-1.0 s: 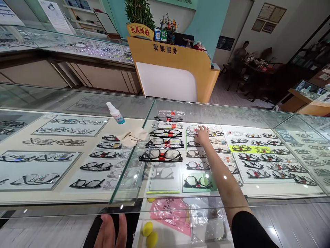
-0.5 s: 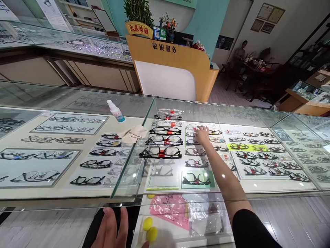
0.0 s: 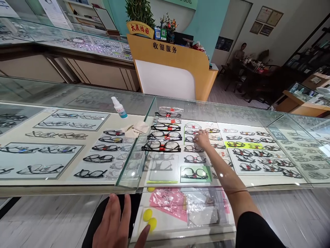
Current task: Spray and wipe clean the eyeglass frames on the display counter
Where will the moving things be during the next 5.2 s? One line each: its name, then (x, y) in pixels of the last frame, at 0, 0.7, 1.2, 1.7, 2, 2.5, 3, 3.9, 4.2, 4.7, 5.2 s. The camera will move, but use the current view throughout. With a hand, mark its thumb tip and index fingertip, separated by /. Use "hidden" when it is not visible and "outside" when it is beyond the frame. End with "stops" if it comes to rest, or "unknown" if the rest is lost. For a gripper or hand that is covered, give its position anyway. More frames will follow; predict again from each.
black glasses with red tag: (161, 147) (161, 147) (161, 147) (164, 146) (165, 146) (168, 188) outside (165, 172) stops
black glasses with red tag: (165, 136) (165, 136) (165, 136) (165, 136) (169, 137) (175, 172) outside (168, 159) stops
right hand: (195, 140)/(194, 140) (177, 179)/(175, 175) (199, 169)/(202, 178) (215, 153)/(217, 162) (214, 153)/(217, 162) (214, 153)/(216, 161) (215, 153)/(216, 161) (213, 154)/(215, 162) stops

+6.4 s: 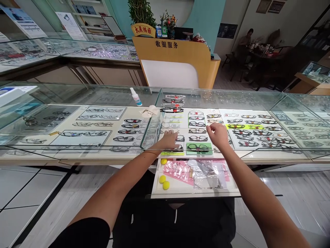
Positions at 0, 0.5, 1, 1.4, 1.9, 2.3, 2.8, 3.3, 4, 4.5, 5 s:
black glasses with red tag: (172, 110) (172, 110) (169, 110) (169, 111) (173, 114) (180, 121) (182, 126) (180, 127) (179, 168) (174, 135) (173, 130)
left hand: (178, 146)/(177, 140) (173, 176)/(171, 172) (157, 167)/(154, 151) (158, 168)/(153, 151) (159, 169)/(154, 152) (160, 169)/(155, 152) (160, 169)/(155, 152) (160, 169)/(155, 153) (156, 169)/(156, 153) stops
right hand: (207, 126)/(210, 134) (204, 126)/(206, 132) (172, 109)/(174, 107) (171, 110)/(172, 111) (174, 114)/(175, 114) (182, 119)/(182, 120) (186, 125)/(186, 125) (184, 127)/(184, 127) (184, 170)/(184, 169) (179, 135)/(179, 135) (176, 131)/(177, 130)

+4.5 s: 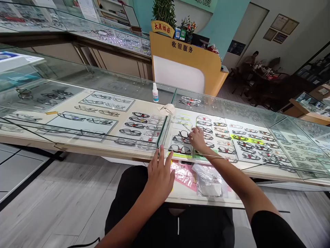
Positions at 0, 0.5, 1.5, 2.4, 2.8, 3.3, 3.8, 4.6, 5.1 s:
thin dark-framed glasses: (189, 103) (189, 103) (189, 103) (189, 103) (189, 103) (189, 103) (187, 102) (191, 125) (191, 176)
clear-framed glasses with red tag: (191, 100) (191, 100) (191, 100) (191, 100) (191, 100) (191, 100) (189, 99) (191, 119) (191, 171)
right hand: (189, 138)/(189, 137) (184, 132)/(185, 132) (184, 127)/(184, 126) (186, 126)/(183, 127) (177, 146)/(176, 146) (192, 108)/(193, 111) (190, 102)/(190, 103) (195, 126)/(196, 128) (198, 176)/(197, 176)

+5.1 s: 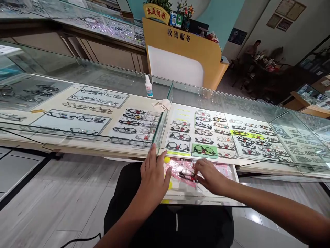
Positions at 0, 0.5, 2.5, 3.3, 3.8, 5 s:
thin dark-framed glasses: (189, 176) (182, 126) (179, 123) (179, 121) (178, 121) (178, 127)
clear-framed glasses with red tag: (189, 170) (183, 123) (179, 116) stops
left hand: (168, 167)/(166, 152) (165, 164)/(159, 148) (166, 161)/(164, 147) (162, 172)/(162, 159) (161, 167)/(161, 154) (127, 184)/(127, 180)
right hand: (196, 175)/(195, 175) (185, 129)/(184, 129) (179, 115)/(181, 114) (178, 118)/(181, 116) (175, 115)/(178, 114) (189, 211)/(179, 180)

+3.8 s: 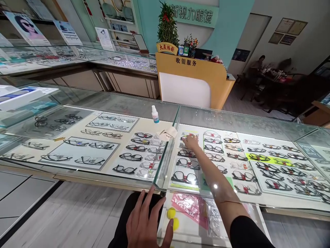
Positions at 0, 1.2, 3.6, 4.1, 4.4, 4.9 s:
thin dark-framed glasses: (187, 145) (185, 164) hidden hidden hidden hidden
drawer with plastic bags and yellow cases: (206, 220) (215, 228) hidden hidden hidden hidden
left hand: (165, 218)/(165, 199) (124, 242)/(125, 235) unknown
right hand: (183, 137)/(186, 136) outside/(188, 245) unknown

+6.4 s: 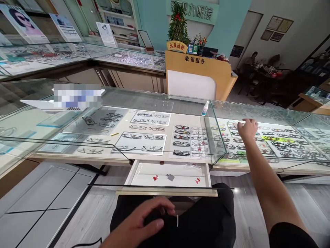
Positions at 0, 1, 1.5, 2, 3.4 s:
transparent pinkish glasses: (199, 154) (200, 153) (199, 152) (193, 166) (202, 136)
left hand: (164, 218)/(170, 206) (155, 173)/(144, 150) (154, 174)/(144, 151) (152, 175)/(143, 153) (165, 183)/(165, 174)
right hand: (239, 121)/(241, 121) (201, 156)/(201, 151) (201, 151)/(202, 151) (199, 160)/(200, 160) (208, 144)/(207, 144)

